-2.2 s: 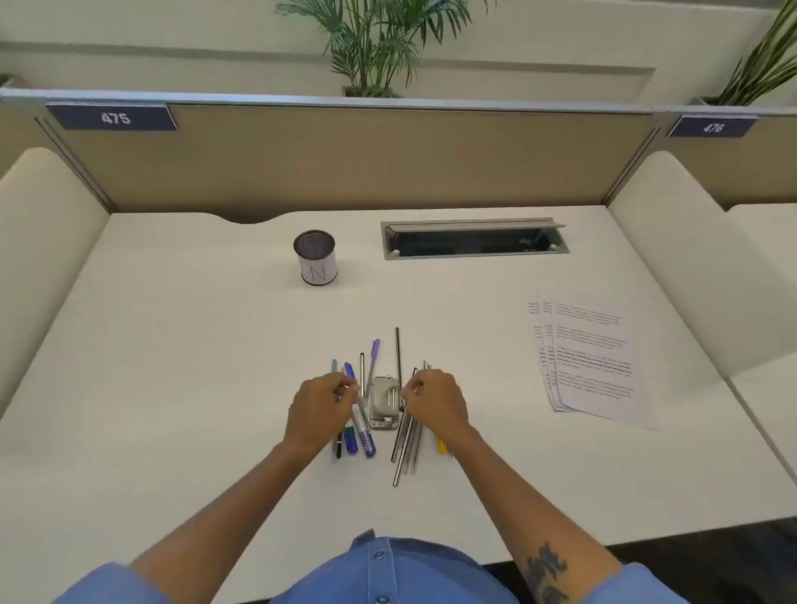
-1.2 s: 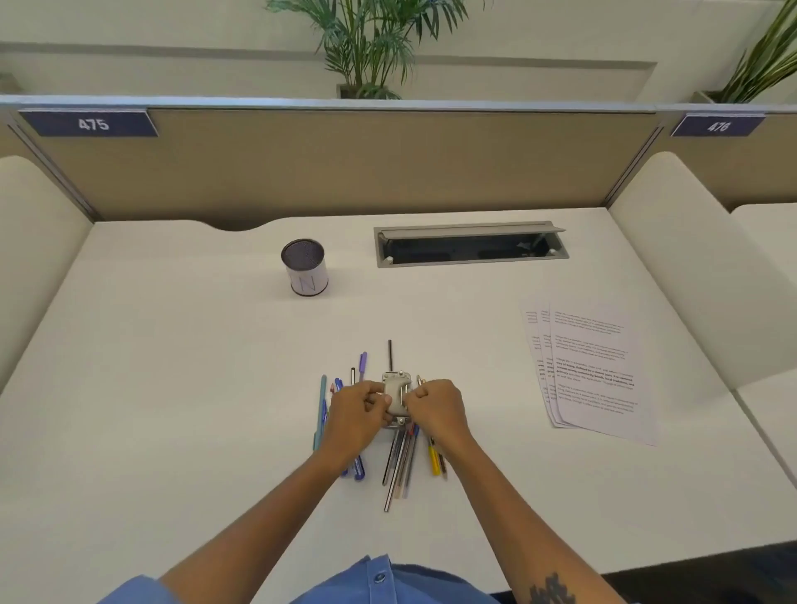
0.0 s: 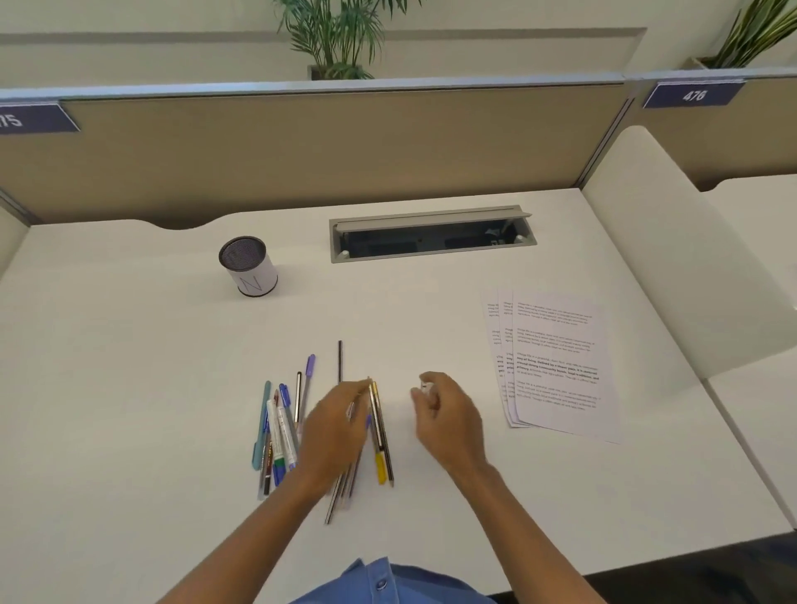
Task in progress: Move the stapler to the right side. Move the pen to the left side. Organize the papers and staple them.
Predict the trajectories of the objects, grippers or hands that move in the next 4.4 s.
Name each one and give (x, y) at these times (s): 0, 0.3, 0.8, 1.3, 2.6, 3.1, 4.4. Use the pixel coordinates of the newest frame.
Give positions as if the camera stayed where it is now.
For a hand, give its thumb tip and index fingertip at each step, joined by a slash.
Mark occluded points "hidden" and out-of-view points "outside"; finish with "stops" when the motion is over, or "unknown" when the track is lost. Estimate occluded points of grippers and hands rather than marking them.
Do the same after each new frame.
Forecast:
bunch of pens and pencils: (321, 436) (325, 434) (261, 441) (64, 495) outside outside outside
left hand: (366, 395)/(371, 381) (318, 425)/(311, 386) (241, 436)/(243, 395) (46, 487)/(50, 443) outside (118, 446)/(78, 408) (507, 370)/(485, 327)
right hand: (420, 391)/(424, 382) (329, 442)/(341, 387) (250, 429)/(262, 387) (55, 479)/(73, 434) outside (181, 425)/(191, 373) (534, 390)/(556, 362)

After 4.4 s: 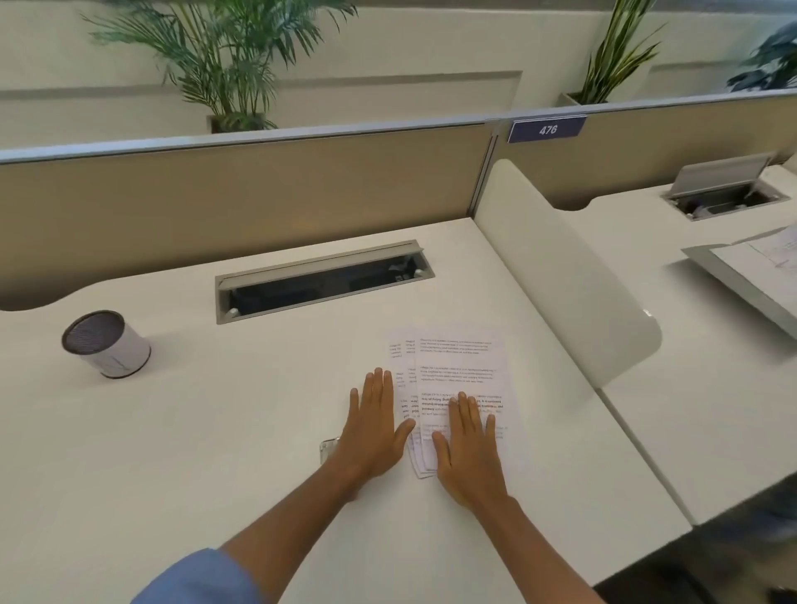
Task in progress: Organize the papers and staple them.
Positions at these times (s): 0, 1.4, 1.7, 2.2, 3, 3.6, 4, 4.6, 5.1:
stack of printed papers: (453, 399) (459, 395) (441, 391) (320, 464) (173, 462) (153, 478) (78, 493) (109, 474) (163, 518)
left hand: (409, 416)/(384, 372) (422, 395)/(412, 377) (401, 397)/(392, 372) (253, 473)/(246, 443) (79, 510)/(66, 485) (66, 541)/(63, 519) (25, 571)/outside outside (36, 589)/(39, 597)
right hand: (440, 431)/(459, 397) (442, 434)/(457, 399) (470, 415)/(507, 384) (345, 459)/(351, 437) (184, 489)/(187, 473) (189, 526)/(205, 507) (123, 555)/(167, 497) (174, 508)/(177, 499) (212, 526)/(219, 531)

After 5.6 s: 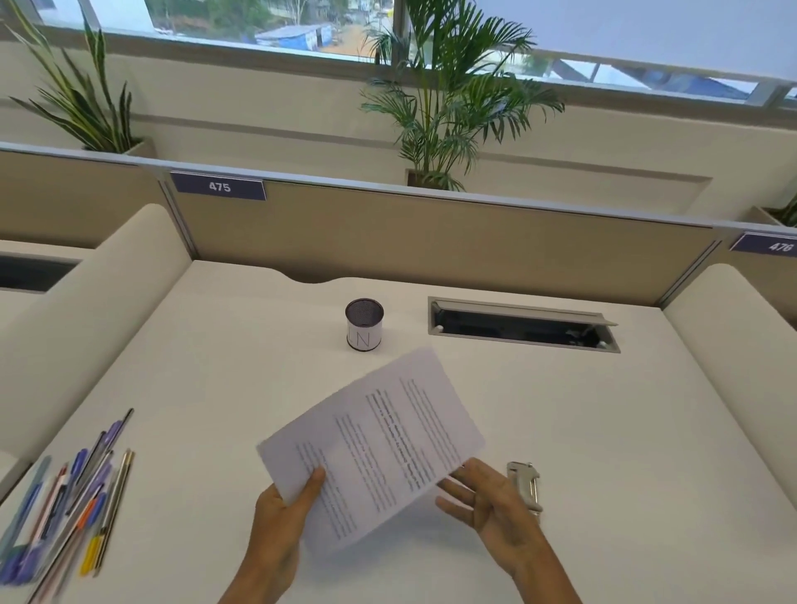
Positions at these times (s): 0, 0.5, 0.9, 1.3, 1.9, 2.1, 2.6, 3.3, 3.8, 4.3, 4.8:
stack of printed papers: (371, 448) (399, 465) (404, 428) (400, 461) (368, 453) (377, 467) (395, 433) (398, 457) (386, 480) (419, 469) (523, 479)
left hand: (322, 474)/(319, 467) (314, 460)/(336, 447) (366, 444)/(373, 446) (366, 469)/(376, 470) (360, 487)/(355, 467) (326, 476)/(324, 454) (322, 451)/(324, 438) (318, 476)/(324, 464) (307, 486)/(311, 476) (384, 518)/(362, 492) (451, 496)/(451, 493)
right hand: (460, 464)/(448, 461) (430, 475)/(432, 455) (435, 460)/(432, 464) (427, 482)/(425, 494) (424, 498)/(433, 472) (435, 496)/(444, 474) (459, 457)/(460, 449) (457, 477)/(459, 481) (490, 458)/(472, 460) (460, 490)/(456, 477) (563, 499)/(558, 489)

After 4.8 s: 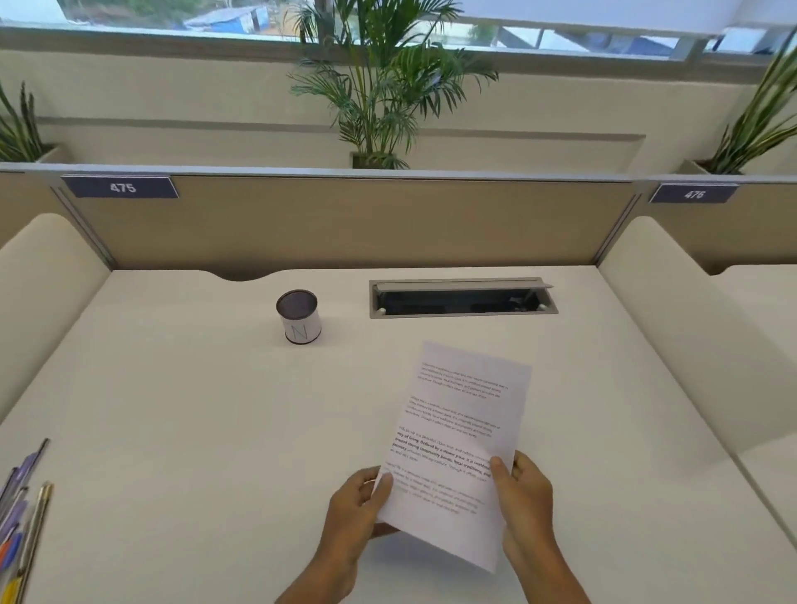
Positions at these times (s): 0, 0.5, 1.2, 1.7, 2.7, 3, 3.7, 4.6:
metal stapler (hole punch): (466, 458) (466, 458) (428, 469) (336, 486) (306, 494) (306, 494) (309, 494) (312, 492)
stack of printed papers: (457, 448) (548, 461) (513, 483) (424, 506) (373, 511) (369, 511) stops
left hand: (386, 476)/(388, 473) (462, 442)/(454, 436) (424, 459)/(427, 448) (329, 480)/(333, 466) (284, 473)/(288, 465) (289, 459)/(297, 457) (299, 438)/(301, 436) (303, 444)/(289, 428)
right hand: (496, 461)/(491, 453) (594, 471)/(584, 459) (559, 490)/(548, 480) (469, 513)/(457, 506) (418, 511)/(406, 502) (413, 509)/(401, 498) (413, 512)/(400, 507) (412, 511)/(400, 505)

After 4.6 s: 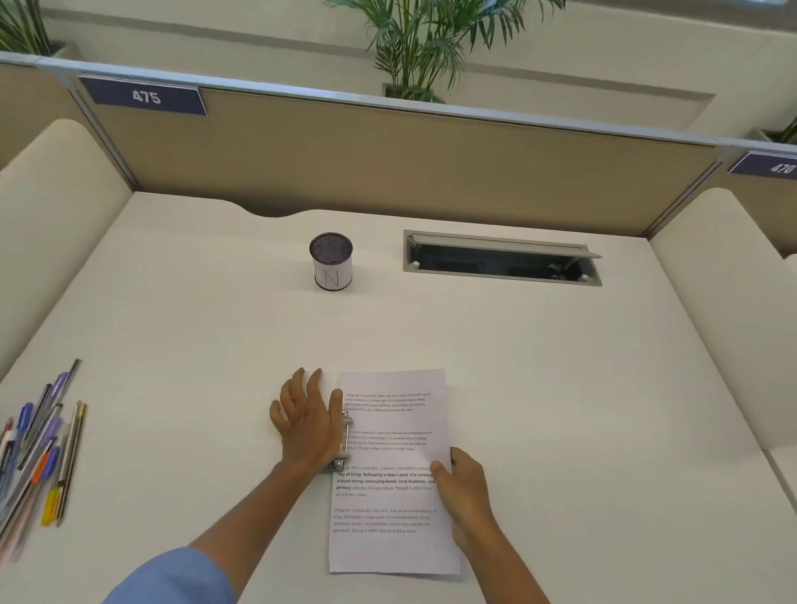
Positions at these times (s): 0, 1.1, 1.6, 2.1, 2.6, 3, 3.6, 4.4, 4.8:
stack of printed papers: (394, 466) (394, 465) (403, 464) (446, 449) (503, 388) (497, 410) (475, 383) (507, 396) (499, 404)
left hand: (333, 393)/(318, 375) (327, 395)/(309, 371) (334, 390)/(309, 374) (400, 414)/(365, 364) (465, 379)/(467, 369) (464, 412)/(469, 403) (454, 412)/(448, 393) (445, 372)/(441, 353) (436, 418)/(448, 406)
right hand: (439, 469)/(427, 463) (437, 465)/(426, 454) (448, 466)/(436, 456) (493, 460)/(481, 448) (544, 417)/(550, 403) (531, 438)/(539, 429) (558, 461)/(549, 438) (613, 441)/(618, 427) (539, 475)/(539, 462)

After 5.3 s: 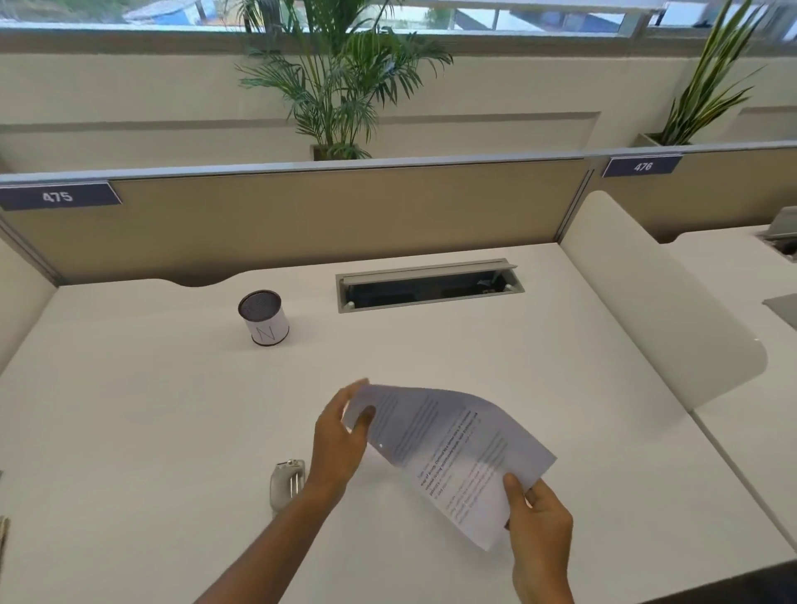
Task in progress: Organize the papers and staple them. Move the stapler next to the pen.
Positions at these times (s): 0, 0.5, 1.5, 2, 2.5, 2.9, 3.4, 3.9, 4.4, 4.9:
metal stapler (hole punch): (286, 488) (286, 488) (286, 488) (286, 488) (286, 491) (286, 493) (289, 492) (249, 498) (101, 570) (39, 593)
stack of printed papers: (455, 451) (525, 433) (578, 415) (572, 418) stops
left hand: (372, 407)/(371, 379) (490, 436)/(465, 399) (562, 438)/(522, 397) (495, 477)/(479, 436) (306, 466)/(306, 440) (271, 487)/(268, 472) (273, 493)/(274, 472) (230, 500)/(233, 475) (80, 574)/(80, 544) (13, 600)/(16, 568)
right hand: (511, 476)/(508, 468) (563, 486)/(565, 474) (621, 467)/(622, 461) (573, 507)/(593, 517) (396, 491)/(396, 489) (305, 491)/(303, 483) (303, 495)/(302, 484) (266, 496)/(261, 489) (101, 574)/(103, 562) (38, 603)/(44, 587)

